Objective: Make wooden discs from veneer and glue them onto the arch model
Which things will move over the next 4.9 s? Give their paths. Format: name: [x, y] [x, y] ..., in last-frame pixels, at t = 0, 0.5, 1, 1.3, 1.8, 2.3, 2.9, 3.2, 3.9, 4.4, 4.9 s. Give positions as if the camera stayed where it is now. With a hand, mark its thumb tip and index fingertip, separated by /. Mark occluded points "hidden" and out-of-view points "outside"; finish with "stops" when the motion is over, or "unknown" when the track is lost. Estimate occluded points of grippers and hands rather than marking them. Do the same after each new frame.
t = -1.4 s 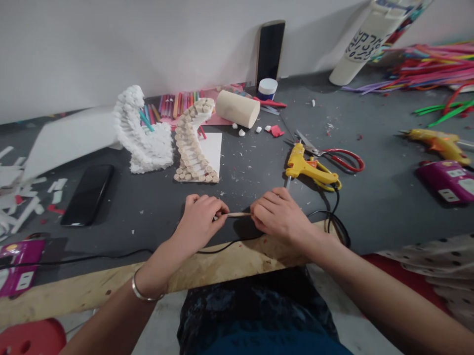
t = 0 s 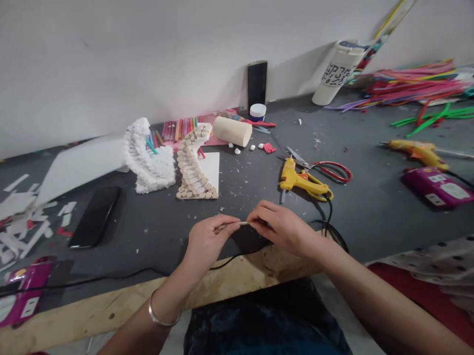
thin wood veneer strip: [241, 224] [239, 219] [243, 215] [235, 208] [232, 203] [242, 197] [245, 196] [245, 196] [247, 199] [247, 195] [248, 201]
left hand: [238, 224]/[238, 224] [232, 220]/[235, 226] [237, 215]/[238, 219] [232, 207]/[231, 213] [225, 208]/[225, 216] [220, 207]/[220, 210] [216, 206]/[218, 209] [215, 206]/[211, 208] [220, 207]/[219, 208] [222, 208]/[221, 211] [222, 209]/[218, 212]
right hand: [255, 222]/[251, 226] [250, 218]/[247, 223] [259, 210]/[261, 214] [240, 213]/[240, 208] [240, 197]/[242, 198] [230, 198]/[237, 202] [235, 192]/[243, 200] [235, 194]/[243, 201] [237, 197]/[243, 204] [236, 193]/[243, 201] [237, 201]/[241, 207]

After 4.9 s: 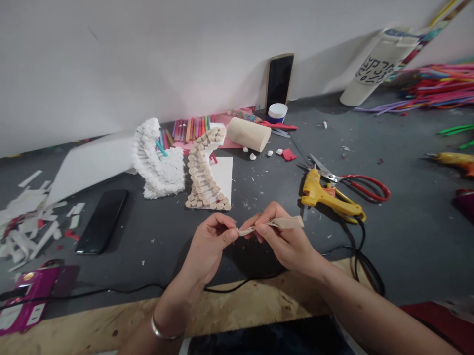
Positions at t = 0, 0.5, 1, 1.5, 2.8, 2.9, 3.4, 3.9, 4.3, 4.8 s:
thin wood veneer strip: [271, 224] [270, 224] [270, 219] [270, 222] [271, 230] [272, 233] [270, 236] [271, 221] [273, 221] [274, 230]
left hand: [240, 231]/[233, 231] [239, 228]/[236, 227] [237, 226]/[237, 228] [238, 228]/[236, 231] [237, 227]/[234, 227] [237, 227]/[234, 226] [238, 227]/[234, 228] [247, 233]/[245, 236] [246, 232]/[243, 233] [246, 233]/[248, 233]
right hand: [258, 223]/[262, 229] [255, 221]/[258, 225] [255, 219]/[256, 223] [256, 222]/[259, 227] [253, 227]/[256, 231] [252, 229]/[254, 233] [251, 231]/[251, 236] [253, 223]/[255, 226] [251, 226]/[256, 227] [249, 234]/[260, 235]

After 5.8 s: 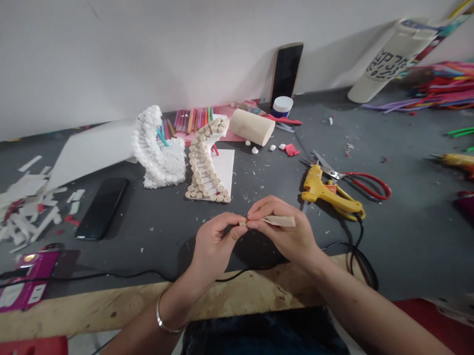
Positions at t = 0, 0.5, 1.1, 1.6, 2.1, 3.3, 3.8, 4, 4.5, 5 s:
thin wood veneer strip: [272, 220] [271, 223] [265, 214] [262, 217] [258, 212] [259, 214] [254, 218] [259, 212] [254, 221] [253, 216]
left hand: [245, 224]/[248, 225] [244, 225]/[252, 211] [246, 220]/[246, 219] [250, 223]/[244, 221] [240, 216]/[241, 216] [250, 218]/[249, 217] [255, 219]/[253, 216] [254, 217]/[255, 214] [256, 222]/[254, 222] [254, 219]/[252, 218]
right hand: [248, 223]/[253, 225] [248, 220]/[251, 222] [247, 215]/[251, 217] [248, 219]/[254, 225] [246, 213]/[245, 215] [249, 217]/[251, 218] [251, 219]/[250, 221] [250, 217]/[250, 215] [252, 221]/[257, 225] [250, 216]/[256, 221]

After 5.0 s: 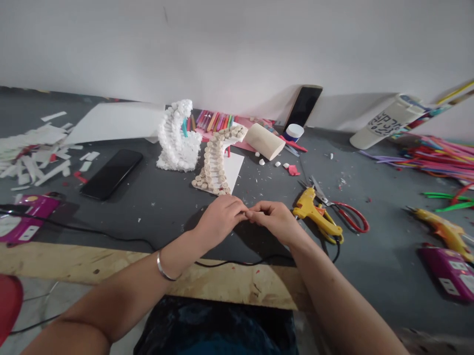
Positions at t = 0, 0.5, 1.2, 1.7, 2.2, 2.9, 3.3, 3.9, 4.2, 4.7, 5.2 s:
left hand: [250, 214]/[248, 214] [253, 214]/[250, 212] [250, 215]/[250, 214] [252, 219]/[250, 221] [252, 215]/[250, 215] [250, 214]/[250, 215] [249, 210]/[250, 209] [248, 209]/[251, 207] [247, 211]/[252, 210] [249, 211]/[251, 210] [250, 209]/[247, 202]
right hand: [247, 212]/[250, 219] [250, 211]/[245, 215] [249, 214]/[247, 218] [249, 216]/[252, 223] [250, 212]/[251, 220] [249, 212]/[250, 219] [244, 214]/[248, 218] [252, 207]/[253, 208] [253, 208]/[253, 209] [252, 208]/[253, 214] [252, 208]/[252, 209]

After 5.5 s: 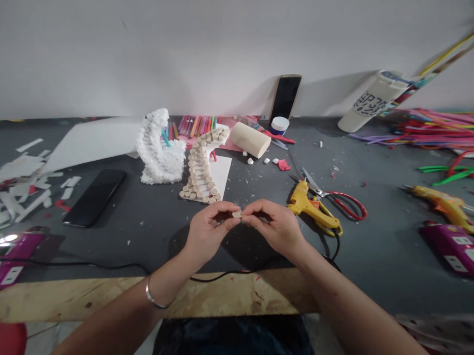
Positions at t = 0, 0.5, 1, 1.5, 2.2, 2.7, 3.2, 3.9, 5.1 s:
yellow hot glue gun: [307, 204] [307, 204] [307, 205] [300, 199] [306, 237] [303, 239] [304, 240] [287, 215] [276, 208]
left hand: [239, 219]/[238, 211] [232, 221]/[234, 214] [234, 215]/[234, 213] [231, 221]/[237, 215] [229, 222]/[235, 214] [231, 223]/[238, 214] [230, 223]/[237, 215] [231, 223]/[236, 215] [230, 214]/[235, 215]
right hand: [243, 216]/[242, 217] [242, 214]/[242, 212] [315, 217]/[316, 200] [306, 209]/[306, 195] [285, 259]/[284, 255] [275, 258]/[284, 249] [277, 257]/[283, 254] [279, 222]/[289, 215] [271, 220]/[267, 221]

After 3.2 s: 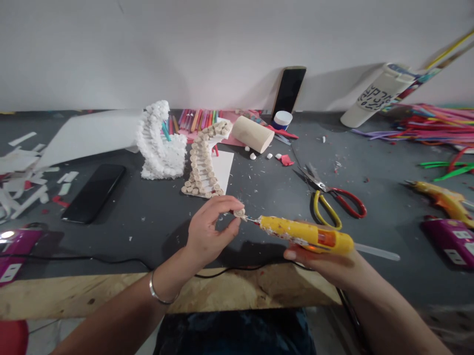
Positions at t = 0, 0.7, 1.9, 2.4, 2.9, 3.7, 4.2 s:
yellow hot glue gun: [310, 235] [291, 210] [281, 203] [284, 201] stops
left hand: [235, 218]/[243, 209] [235, 218]/[242, 210] [233, 209]/[238, 211] [234, 219]/[236, 218] [236, 215]/[236, 216] [236, 215]/[237, 217] [246, 222]/[245, 220]
right hand: [282, 251]/[289, 248] [283, 217]/[293, 210] [276, 215]/[271, 216] [278, 213]/[273, 217] [280, 214]/[276, 216] stops

